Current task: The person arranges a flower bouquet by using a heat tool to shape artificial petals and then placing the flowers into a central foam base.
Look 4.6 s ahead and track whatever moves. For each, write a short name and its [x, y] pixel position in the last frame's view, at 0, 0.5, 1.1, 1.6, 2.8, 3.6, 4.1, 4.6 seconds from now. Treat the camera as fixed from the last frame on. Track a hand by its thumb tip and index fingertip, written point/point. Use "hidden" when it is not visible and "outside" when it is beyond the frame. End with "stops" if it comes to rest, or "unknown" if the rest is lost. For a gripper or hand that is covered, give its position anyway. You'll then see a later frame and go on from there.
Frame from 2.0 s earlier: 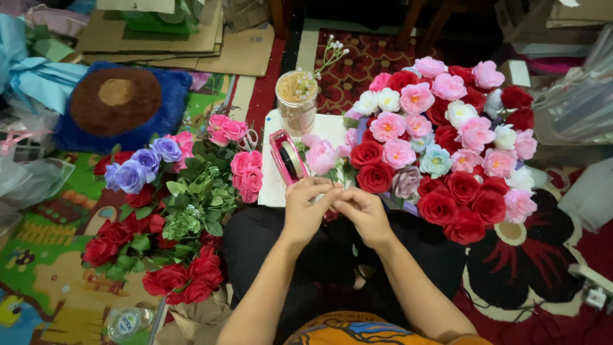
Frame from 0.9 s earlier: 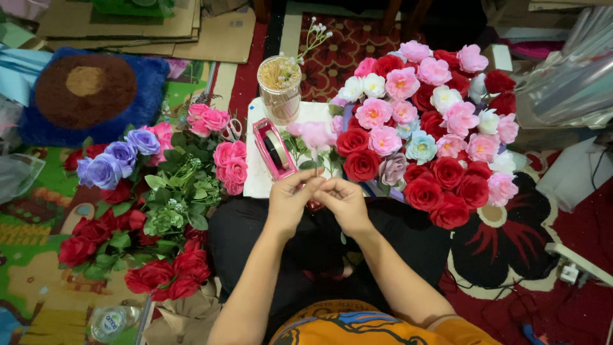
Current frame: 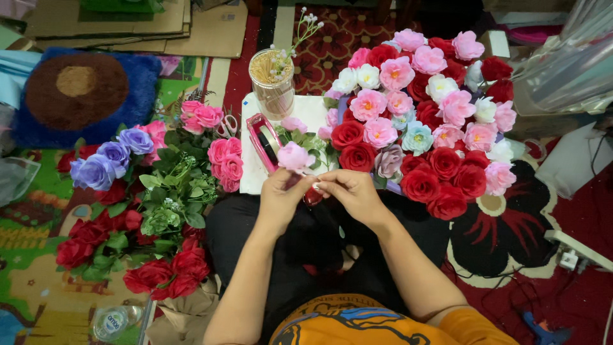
light pink artificial flower on a stem: [294, 159] [300, 169] [298, 170] [301, 166] [295, 133] [301, 109] [297, 108] [293, 116]
left hand: [314, 179]/[311, 173] [310, 183]/[307, 178] [316, 184]/[310, 171] [316, 184]/[311, 175] [312, 165]/[311, 164] [302, 144]/[304, 144] [302, 148]/[302, 146] [301, 156]/[300, 153]
right hand: [319, 184]/[315, 181] [315, 189]/[311, 192] [318, 188]/[312, 192] [316, 187]/[309, 192] [306, 177]/[308, 171] [296, 158]/[298, 153] [299, 168]/[303, 152] [344, 151]/[345, 136]

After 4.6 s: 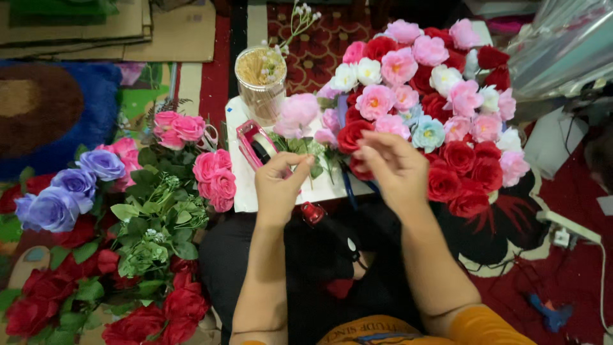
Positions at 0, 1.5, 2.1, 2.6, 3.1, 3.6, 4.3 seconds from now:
light pink artificial flower on a stem: [298, 115] [304, 106] [292, 107] [326, 123] [303, 112] [314, 108] [321, 109]
black heat tool with red nozzle: [335, 242] [374, 192] [367, 179] [351, 182] [356, 180] [356, 186] [356, 186]
left hand: [311, 160]/[309, 158] [315, 153]/[310, 153] [313, 153]/[316, 153] [341, 171]/[340, 165] [316, 154]/[316, 148] [318, 156]/[317, 148] [318, 159]/[317, 152]
right hand: [363, 150]/[363, 134] [383, 256]/[365, 201] [361, 230]/[370, 179] [359, 227]/[360, 178] [370, 241]/[370, 187] [372, 246]/[369, 192] [371, 239]/[369, 192]

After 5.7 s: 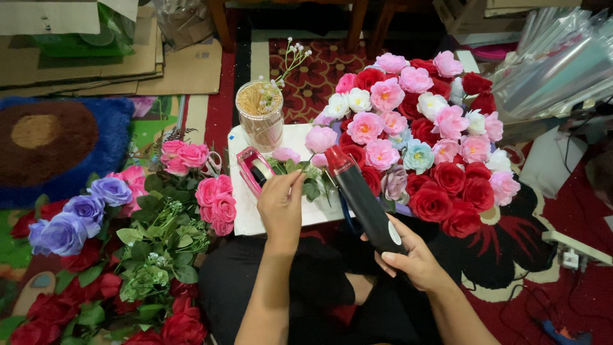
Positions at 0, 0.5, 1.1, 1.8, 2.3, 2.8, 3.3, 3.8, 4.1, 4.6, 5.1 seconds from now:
light pink artificial flower on a stem: [320, 141] [311, 138] [315, 136] [323, 141] [317, 139] [322, 145] [309, 137] [323, 142] [324, 144] [317, 157] [309, 195]
black heat tool with red nozzle: [363, 202] [376, 196] [355, 208] [373, 198] [388, 200] [374, 207] [390, 205] [373, 207] [376, 207] [402, 208] [383, 238]
left hand: [302, 177]/[300, 173] [302, 175]/[301, 172] [313, 184]/[313, 177] [324, 188]/[324, 184] [317, 183]/[316, 182] [316, 185]/[315, 179] [309, 179]/[308, 177] [311, 180]/[314, 175] [305, 178]/[308, 175] [302, 175]/[305, 171] [316, 204]/[319, 193]
right hand: [384, 255]/[373, 214] [393, 249]/[382, 207] [376, 258]/[371, 213] [392, 248]/[385, 206] [408, 253]/[405, 208] [397, 256]/[390, 212] [415, 258]/[406, 212] [396, 256]/[387, 213] [400, 255]/[390, 212] [421, 264]/[412, 218] [402, 280]/[398, 239]

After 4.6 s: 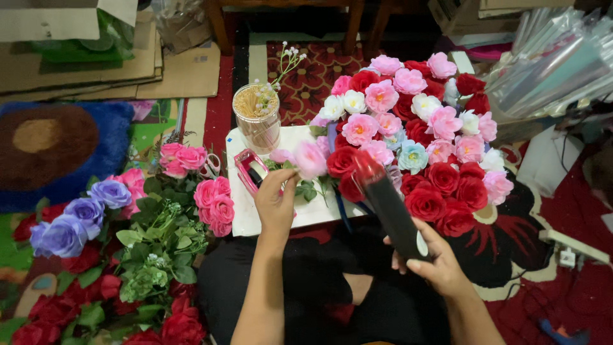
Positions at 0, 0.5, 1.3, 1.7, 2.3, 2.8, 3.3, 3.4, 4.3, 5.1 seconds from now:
light pink artificial flower on a stem: [309, 159] [302, 196] [315, 181] [315, 194] [318, 199] [314, 184] [319, 191] [322, 191] [327, 201] [324, 212]
black heat tool with red nozzle: [392, 209] [374, 239] [369, 235] [398, 232] [383, 245] [372, 237] [379, 234] [380, 237] [392, 243] [409, 238]
left hand: [294, 177]/[297, 173] [309, 205]/[312, 195] [315, 205]/[304, 185] [311, 211]/[312, 194] [311, 216]/[304, 195] [310, 212]/[300, 189] [313, 217]/[305, 197] [314, 217]/[309, 198] [313, 221]/[315, 202] [306, 220]/[310, 218]
right hand: [410, 264]/[402, 218] [393, 279]/[390, 239] [390, 275]/[387, 235] [414, 272]/[412, 232] [410, 281]/[401, 241] [393, 275]/[389, 236] [402, 273]/[397, 232] [404, 275]/[398, 234] [418, 279]/[409, 239] [438, 271]/[430, 229]

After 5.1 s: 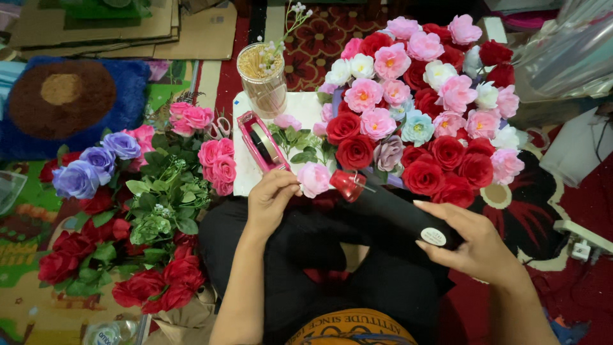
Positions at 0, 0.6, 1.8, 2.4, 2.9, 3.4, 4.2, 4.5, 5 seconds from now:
light pink artificial flower on a stem: [314, 179] [328, 187] [325, 188] [321, 190] [323, 188] [320, 199] [325, 187] [328, 195] [327, 189]
black heat tool with red nozzle: [395, 211] [385, 225] [385, 228] [400, 211] [396, 206] [398, 209] [392, 227] [397, 213] [398, 210]
left hand: [295, 185]/[299, 184] [304, 190]/[313, 187] [307, 191]/[311, 190] [304, 191]/[308, 195] [308, 193]/[314, 191] [308, 192]/[316, 190] [312, 187]/[319, 188] [312, 193]/[319, 195] [316, 191]/[325, 192]
right hand: [420, 245]/[417, 203] [415, 258]/[408, 218] [418, 261]/[409, 222] [425, 249]/[423, 206] [423, 242]/[422, 200] [425, 246]/[421, 201] [425, 260]/[416, 220] [426, 247]/[420, 206] [428, 247]/[423, 205]

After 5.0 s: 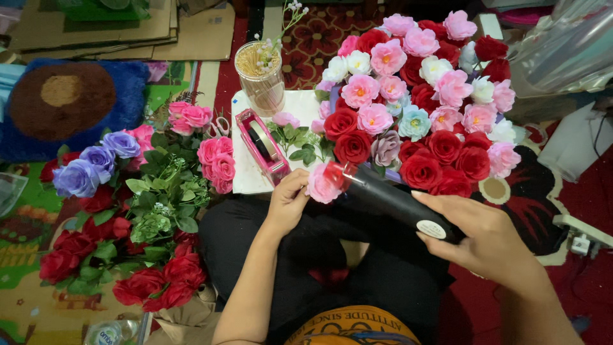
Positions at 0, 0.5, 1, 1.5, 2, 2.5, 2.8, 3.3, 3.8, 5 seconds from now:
black heat tool with red nozzle: [393, 201] [398, 200] [401, 206] [395, 222] [390, 216] [399, 208] [394, 218] [389, 219] [396, 209] [398, 218]
right hand: [422, 237]/[417, 195] [428, 234]/[423, 194] [433, 238]/[425, 200] [429, 253]/[418, 214] [425, 249]/[415, 210] [431, 240]/[423, 203] [427, 247]/[418, 211] [423, 251]/[414, 212] [429, 242]/[421, 204] [431, 252]/[422, 214]

